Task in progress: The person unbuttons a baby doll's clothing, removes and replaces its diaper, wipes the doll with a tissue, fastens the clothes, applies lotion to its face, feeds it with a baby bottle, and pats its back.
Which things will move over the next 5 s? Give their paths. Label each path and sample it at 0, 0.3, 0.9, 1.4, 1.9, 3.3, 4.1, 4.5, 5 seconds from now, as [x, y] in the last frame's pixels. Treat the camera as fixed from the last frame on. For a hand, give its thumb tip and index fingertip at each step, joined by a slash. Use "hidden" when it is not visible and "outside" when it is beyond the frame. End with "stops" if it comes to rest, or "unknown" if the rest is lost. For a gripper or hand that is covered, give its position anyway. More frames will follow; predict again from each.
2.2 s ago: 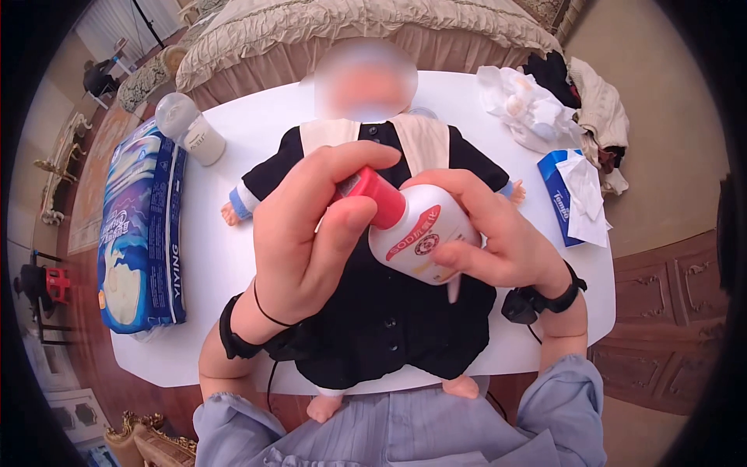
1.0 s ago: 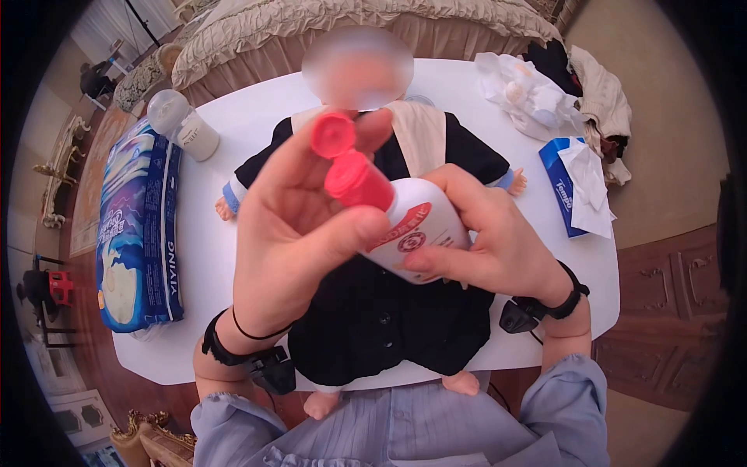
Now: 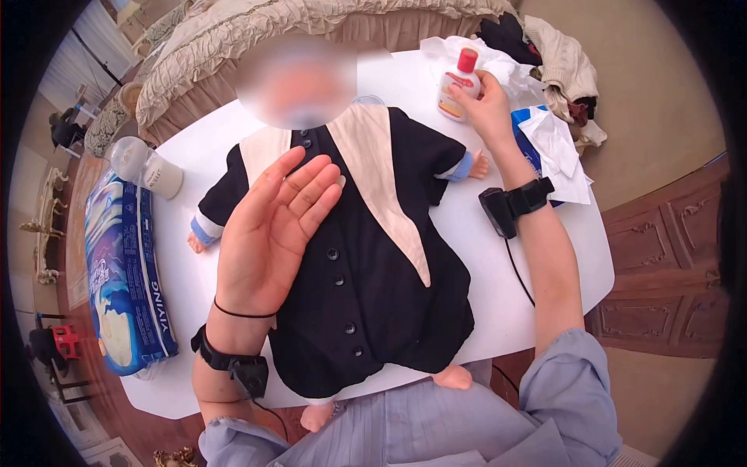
left hand: [268, 173]/[305, 150] [268, 172]/[309, 149] [186, 174]/[301, 110] [289, 103]/[268, 68] [287, 107]/[263, 79] [299, 126]/[289, 78] [284, 122]/[281, 81] [276, 126]/[271, 85] [137, 104]/[90, 106]
right hand: [447, 87]/[460, 76] [462, 70]/[487, 49] [305, 272]/[258, 122] [300, 102]/[309, 53] [299, 124]/[308, 72] [291, 133]/[298, 75] [298, 127]/[312, 70] [300, 134]/[316, 72] [356, 200]/[310, 139]

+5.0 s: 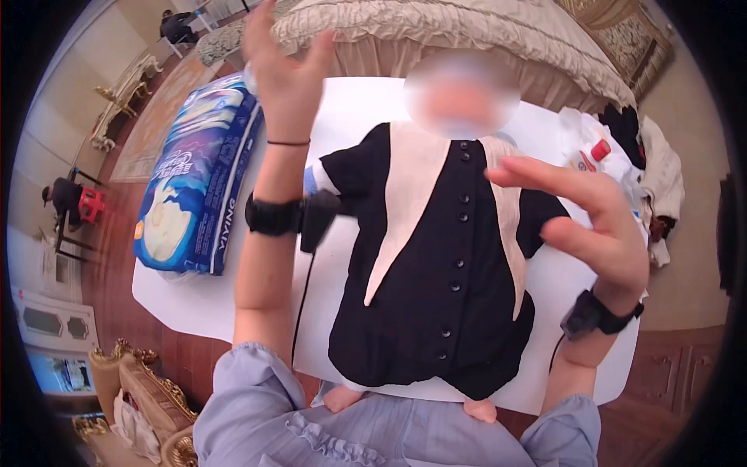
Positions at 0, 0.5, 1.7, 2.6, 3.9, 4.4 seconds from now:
baby bottle with milk: [287, 102] [290, 98] [561, 100] [532, 103] [568, 129] [590, 127]
clear baby bottle cap: [251, 78] [268, 59] [287, 102] [291, 115] stops
left hand: [328, 31]/[275, 2] [300, 56]/[263, 41] [299, 101]/[269, 94] [322, 215]/[337, 210] unknown
right hand: [552, 235]/[511, 165] [540, 142]/[526, 102] [539, 125]/[573, 89] [508, 128]/[543, 96] [538, 127]/[570, 111] [561, 141]/[587, 105]

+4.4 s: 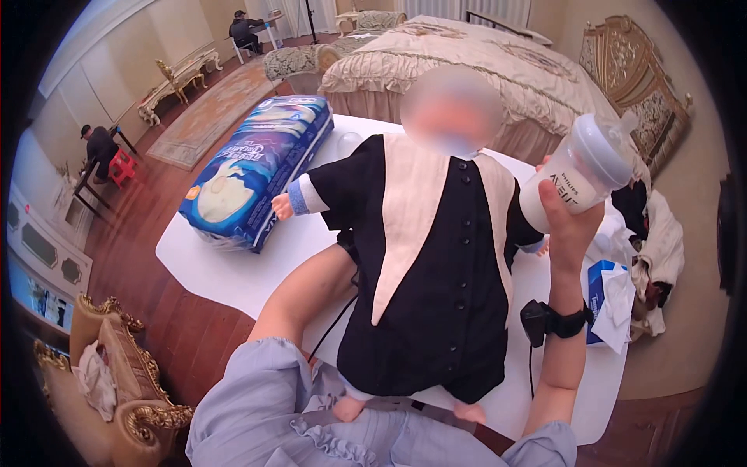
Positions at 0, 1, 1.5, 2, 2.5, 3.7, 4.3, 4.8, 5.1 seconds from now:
baby bottle with milk: [571, 177] [445, 189] [441, 172] [446, 166] [449, 163] [464, 173] stops
right hand: [540, 180]/[565, 159] [426, 223]/[458, 169] [438, 205]/[456, 146] [457, 196]/[455, 139] [467, 186]/[459, 131] [479, 201]/[470, 138] [482, 203]/[471, 140] [476, 199]/[471, 142] [482, 202]/[475, 142]

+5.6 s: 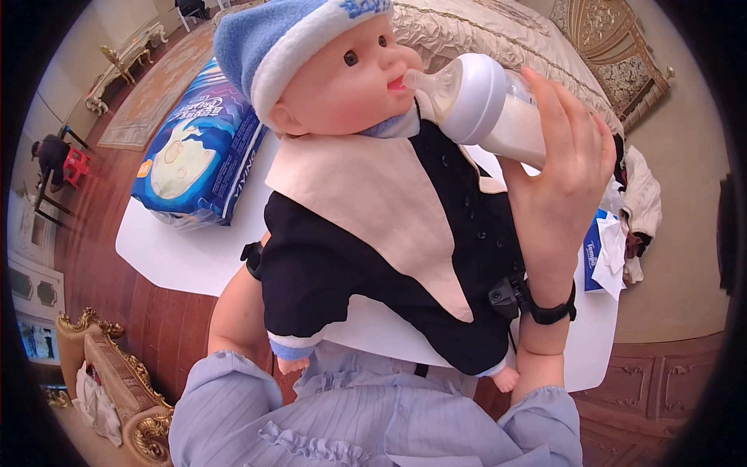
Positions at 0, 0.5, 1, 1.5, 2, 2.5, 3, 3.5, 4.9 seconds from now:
baby doll in black outfit: hidden hidden [406, 231] [404, 229] [403, 229] [404, 231] [410, 232] [421, 236] [421, 235]

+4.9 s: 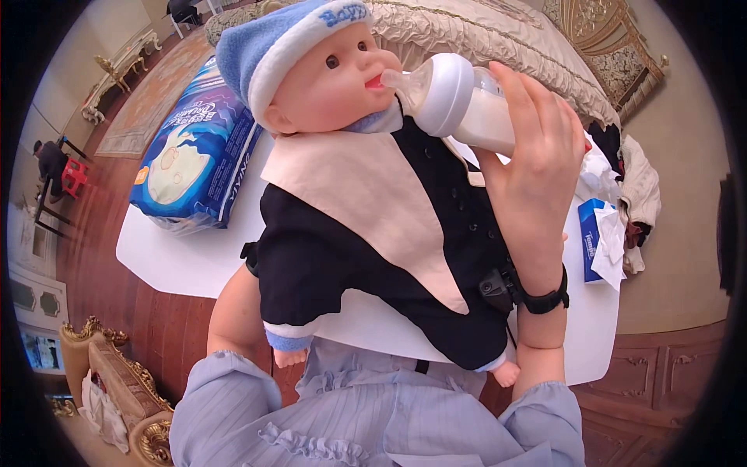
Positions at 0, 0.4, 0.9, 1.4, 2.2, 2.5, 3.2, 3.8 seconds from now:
baby doll in black outfit: [388, 222] [390, 221] [392, 220] [434, 219] [456, 204] [442, 203] stops
baby bottle with milk: [472, 105] [470, 106] [467, 106] [609, 129] [646, 158] [644, 158] [580, 145] [506, 148]
clear baby bottle cap: hidden hidden hidden hidden hidden [324, 85] [322, 90] [511, 99]
right hand: [488, 135]/[497, 70] [493, 136]/[496, 73] [479, 134]/[492, 70] [591, 147]/[605, 110] [649, 162]/[654, 144] [648, 163]/[654, 145] [567, 162]/[592, 120] [499, 178]/[533, 123]

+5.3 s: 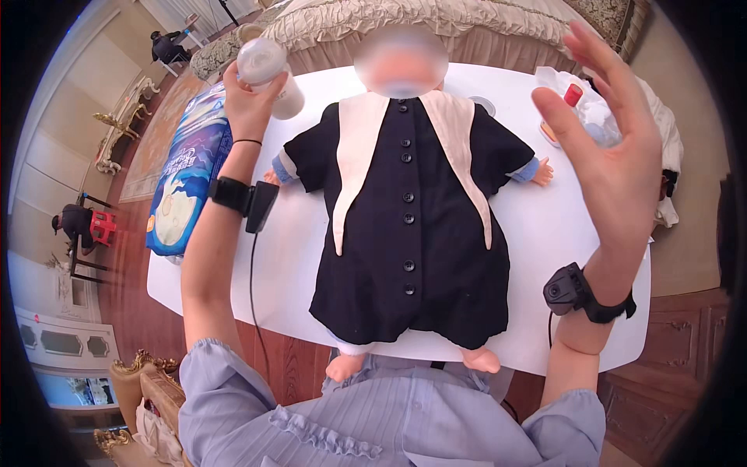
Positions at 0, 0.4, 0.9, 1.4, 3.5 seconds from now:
baby bottle with milk: [280, 93] [273, 105] [273, 107] [267, 104] [267, 104]
clear baby bottle cap: [260, 61] [250, 76] stops
left hand: [283, 75]/[247, 62] [273, 82]/[237, 79] [269, 85]/[232, 85] [249, 86]/[209, 80] [362, 189]/[349, 130]
right hand: [543, 96]/[564, 28] [616, 74]/[620, 39] unknown

